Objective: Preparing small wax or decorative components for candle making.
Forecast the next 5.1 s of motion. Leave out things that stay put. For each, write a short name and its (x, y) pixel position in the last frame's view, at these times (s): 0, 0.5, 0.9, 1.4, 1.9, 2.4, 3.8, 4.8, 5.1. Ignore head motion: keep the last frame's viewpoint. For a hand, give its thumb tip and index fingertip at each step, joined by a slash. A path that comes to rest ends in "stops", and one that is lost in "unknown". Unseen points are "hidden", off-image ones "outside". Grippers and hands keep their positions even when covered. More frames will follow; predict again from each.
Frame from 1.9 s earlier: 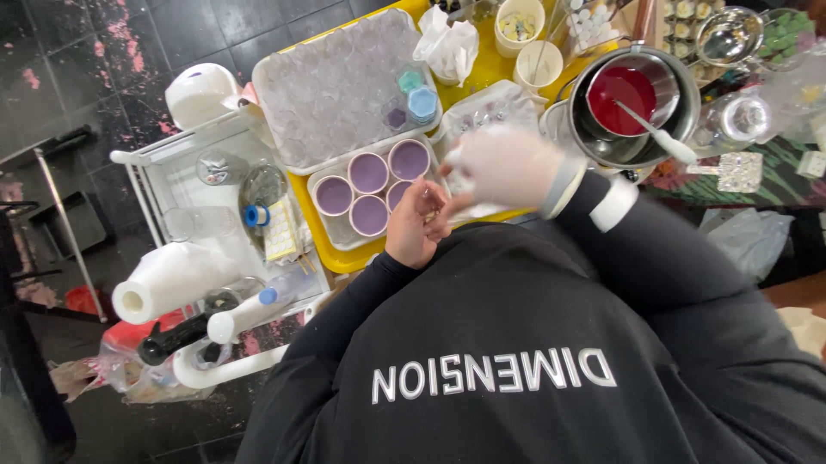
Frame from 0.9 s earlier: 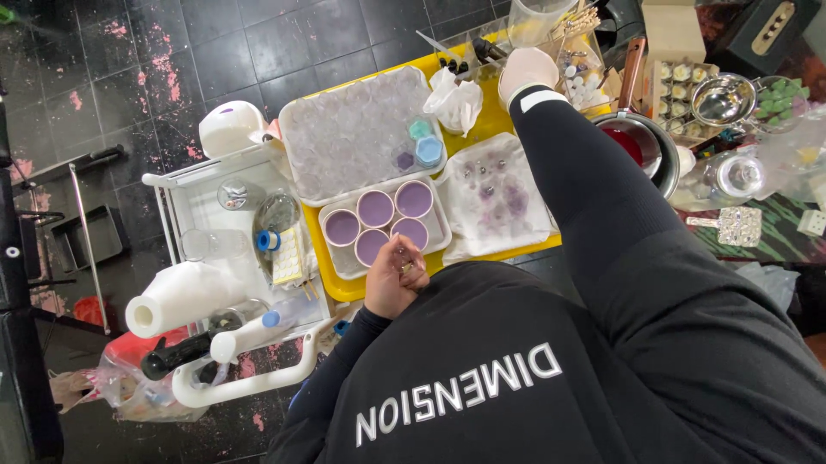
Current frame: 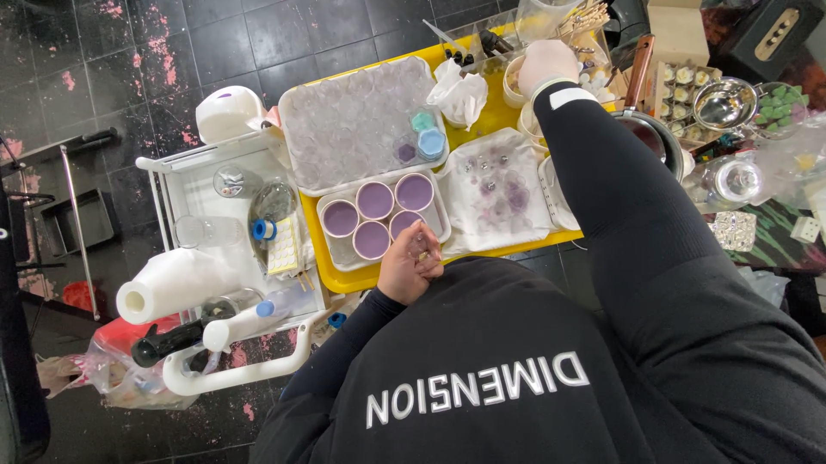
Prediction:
clear heart-shaped plastic mold: (421, 249) (430, 245) (430, 240) (435, 240) (432, 243) (455, 245) (473, 247) (450, 217) (423, 223)
small yellow adhesive sticker: hidden hidden hidden hidden hidden hidden (497, 221) (472, 225) hidden
left hand: (414, 222)/(428, 242) (426, 219)/(439, 238) (428, 216)/(440, 233) (432, 215)/(441, 233) (428, 219)/(439, 236) (461, 213)/(469, 227) (469, 206)/(490, 223) (431, 179)/(463, 202) (398, 187)/(434, 211)
right hand: (521, 73)/(531, 68) (527, 65)/(540, 64) (514, 87)/(533, 89) (477, 182)/(483, 182) (482, 184)/(486, 183) (492, 194)/(489, 202) (504, 226)/(505, 222) (488, 227)/(492, 216) (511, 183)/(518, 181)

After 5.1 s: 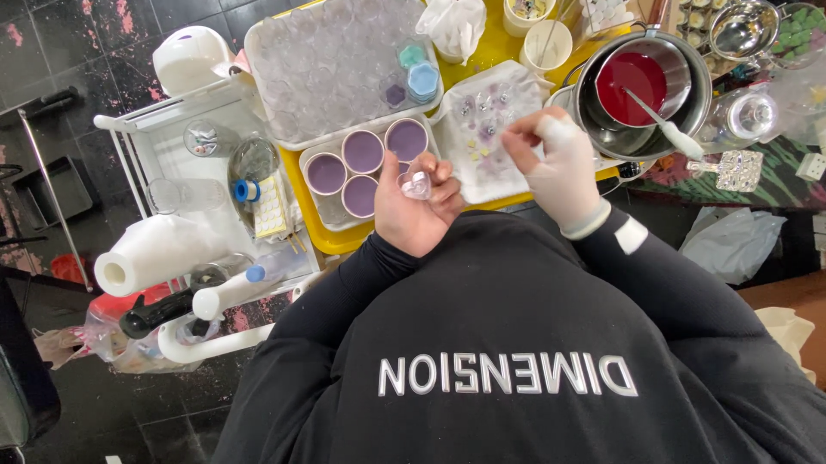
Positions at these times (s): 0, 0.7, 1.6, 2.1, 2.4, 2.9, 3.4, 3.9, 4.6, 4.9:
clear heart-shaped plastic mold: (416, 186) (394, 194) (439, 210) (465, 220) (465, 221) (457, 226) (464, 222) (469, 222) (468, 228) (467, 231)
small yellow adhesive sticker: hidden hidden (479, 177) (497, 196) (491, 206) (487, 212) (492, 210) (500, 197) (493, 200) (498, 195)
left hand: (386, 146)/(426, 172) (382, 162)/(400, 185) (459, 173)/(464, 186) (487, 186)/(490, 201) (486, 188)/(487, 203) (483, 200)/(484, 214) (493, 191)/(492, 213) (487, 180)/(494, 204) (494, 205)/(488, 210) (499, 215)/(486, 217)
right hand: (510, 136)/(518, 133) (470, 140)/(473, 118) (494, 179)/(488, 174) (502, 201)/(502, 198) (500, 211)/(498, 205) (496, 217)/(507, 208) (508, 207)/(503, 204) (505, 199)/(518, 192) (520, 181)/(529, 177) (522, 207)/(526, 204)

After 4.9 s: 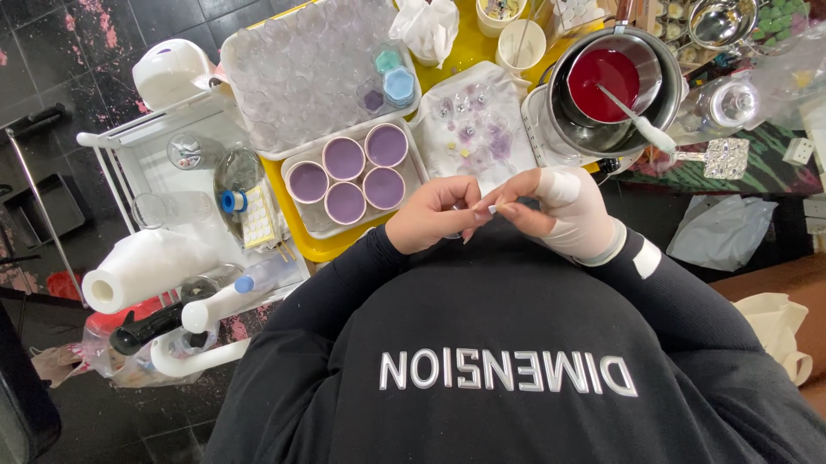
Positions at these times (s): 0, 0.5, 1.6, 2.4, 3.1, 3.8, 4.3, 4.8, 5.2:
clear heart-shaped plastic mold: (453, 232) hidden (448, 180) (460, 205) (460, 200) (461, 198) (461, 199) (457, 201) (466, 198)
small yellow adhesive sticker: (481, 195) (488, 186) (452, 185) hidden hidden hidden hidden hidden hidden
left hand: (483, 215)/(470, 217) (459, 169)/(470, 195) (405, 134)/(442, 168) (429, 138)/(482, 190) (427, 141)/(479, 190) (427, 137)/(479, 189) (429, 140)/(479, 187) (418, 139)/(482, 176) (422, 155)/(491, 151)
right hand: (503, 205)/(508, 202) (520, 186)/(520, 182) (488, 189)/(497, 184) (490, 207)/(476, 200) (486, 211)/(471, 201) (491, 200)/(475, 199) (491, 203)/(473, 199) (481, 202)/(488, 189) (479, 195)/(497, 190)

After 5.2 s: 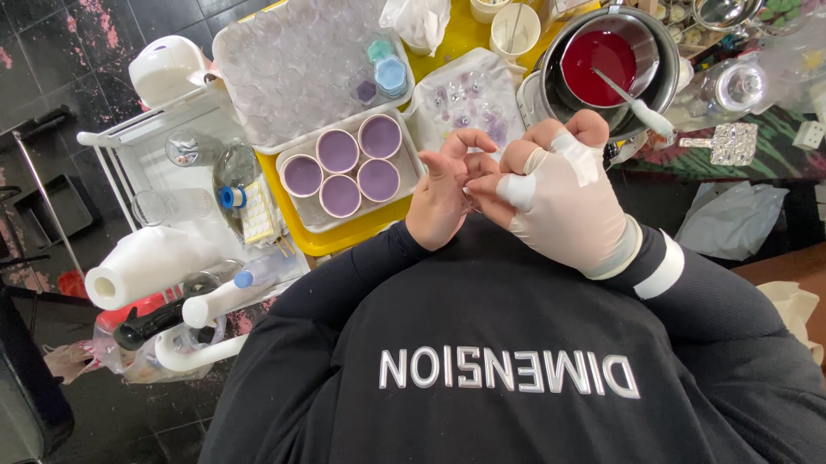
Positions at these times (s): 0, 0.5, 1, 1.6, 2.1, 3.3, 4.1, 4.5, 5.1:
clear heart-shaped plastic mold: (466, 196) (465, 194) (466, 192) (435, 175) (410, 180) (404, 197) (407, 206) (407, 208) (397, 210)
small yellow adhesive sticker: hidden hidden hidden (453, 180) (425, 182) hidden hidden hidden hidden
left hand: (420, 153)/(491, 148) (426, 167)/(483, 147) (420, 160)/(482, 146) (398, 132)/(448, 136) (373, 147)/(416, 145) (390, 152)/(418, 175) (398, 165)/(423, 190) (397, 167)/(421, 189) (388, 170)/(411, 191)
right hand: (479, 193)/(497, 188) (478, 199)/(489, 195) (478, 198)/(487, 189) (470, 198)/(476, 185) (443, 193)/(436, 181) unknown

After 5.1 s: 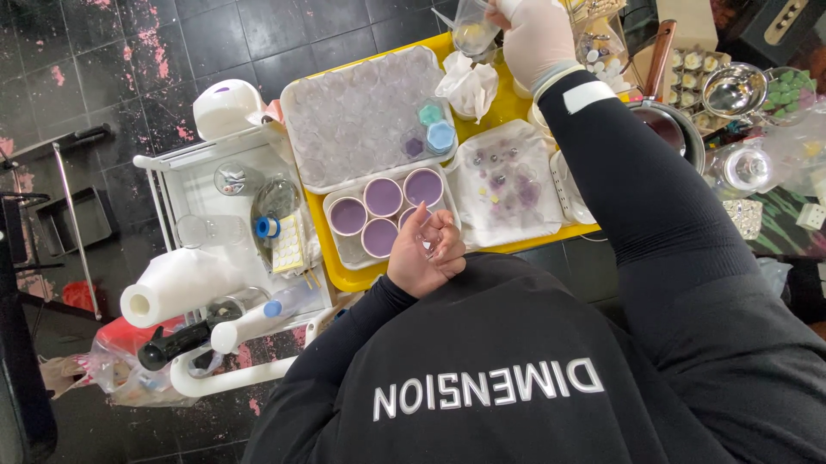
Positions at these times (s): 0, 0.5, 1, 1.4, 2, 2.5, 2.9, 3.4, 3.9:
clear heart-shaped plastic mold: (429, 241) (428, 239) (429, 239) (427, 238) (423, 237) (432, 235) (436, 231) (438, 226) (443, 226)
left hand: (422, 204)/(444, 225) (420, 202)/(444, 224) (423, 202)/(447, 222) (421, 202)/(445, 222) (413, 199)/(440, 218) (421, 199)/(447, 216) (425, 194)/(450, 210) (429, 193)/(453, 210) (434, 190)/(458, 206)
right hand: (509, 21)/(488, 11) (492, 33)/(475, 14) (487, 40)/(477, 25) (511, 25)/(531, 27) (559, 1)/(565, 0) (543, 13)/(546, 16) (543, 17)/(547, 18) outside (541, 102)/(547, 104)

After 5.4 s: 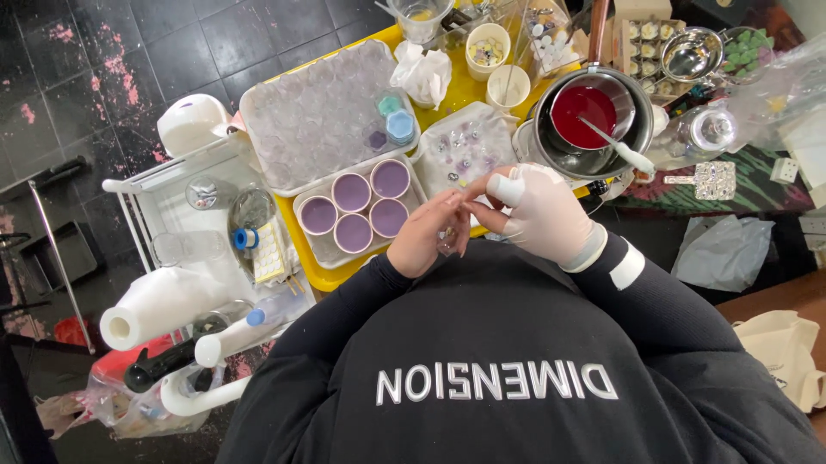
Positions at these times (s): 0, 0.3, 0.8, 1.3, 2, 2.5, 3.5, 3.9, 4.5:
clear heart-shaped plastic mold: (448, 237) (454, 236) (460, 236) (460, 233) (462, 237) (458, 232) (450, 222) (446, 219) (442, 226)
left hand: (452, 197)/(466, 216) (456, 195)/(468, 220) (458, 192)/(479, 211) (436, 174)/(491, 195) (436, 174)/(490, 193) (437, 178)/(486, 192) (400, 181)/(460, 178) (416, 197)/(448, 183) (425, 205)/(457, 188)
right hand: (471, 210)/(472, 195) (474, 214)/(478, 201) (484, 218)/(480, 203) (478, 241)/(468, 233) (477, 244)/(469, 234) (471, 243)/(469, 230) (459, 254)/(451, 189) (455, 237)/(437, 208) (451, 237)/(444, 226)

